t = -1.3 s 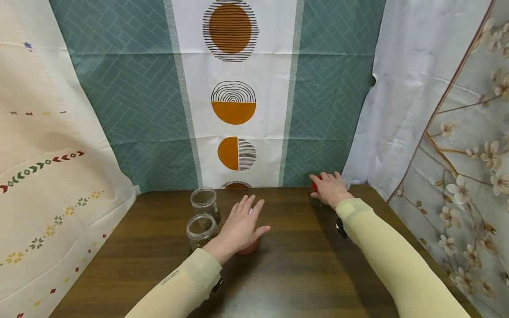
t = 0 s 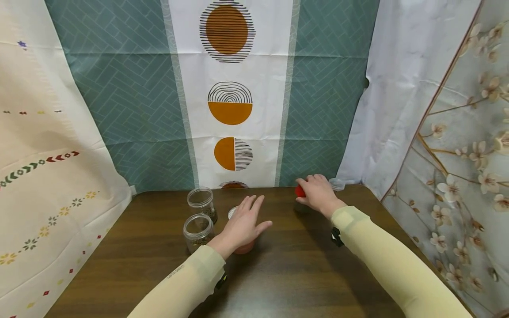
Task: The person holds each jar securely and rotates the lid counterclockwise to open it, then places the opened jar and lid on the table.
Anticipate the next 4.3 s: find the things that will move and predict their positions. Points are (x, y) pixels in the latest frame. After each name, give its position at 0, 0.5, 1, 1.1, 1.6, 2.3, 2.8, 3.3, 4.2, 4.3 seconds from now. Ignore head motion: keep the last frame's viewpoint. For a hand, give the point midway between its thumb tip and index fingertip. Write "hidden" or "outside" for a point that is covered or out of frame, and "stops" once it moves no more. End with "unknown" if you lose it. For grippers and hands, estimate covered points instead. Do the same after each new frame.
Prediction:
small glass spice jar: (301, 205) (293, 209) (288, 212) (286, 212) (281, 212) (276, 216) (272, 218) (270, 220) stops
red jar lid: (301, 191) (296, 192) (294, 195) (294, 195) (291, 197) (288, 202) (286, 203) (283, 206) (279, 208) (280, 208)
right hand: (295, 191) (289, 193) (286, 195) (285, 196) (282, 198) (279, 201) (276, 203) (273, 205) (269, 207) (268, 208)

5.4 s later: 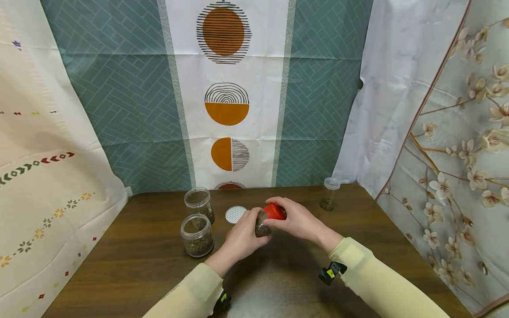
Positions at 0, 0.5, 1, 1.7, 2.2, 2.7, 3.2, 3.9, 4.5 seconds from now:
right hand: (263, 213) (263, 216) (264, 220) (269, 208) (268, 213) (269, 214) (270, 217) stops

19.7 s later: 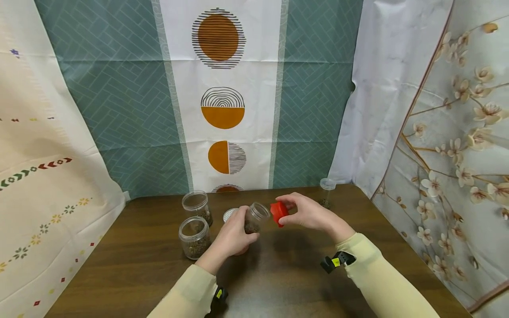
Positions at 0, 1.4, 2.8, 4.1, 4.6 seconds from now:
small glass spice jar: (253, 219) (256, 208) (263, 205) stops
left hand: (253, 223) (256, 210) (262, 207) stops

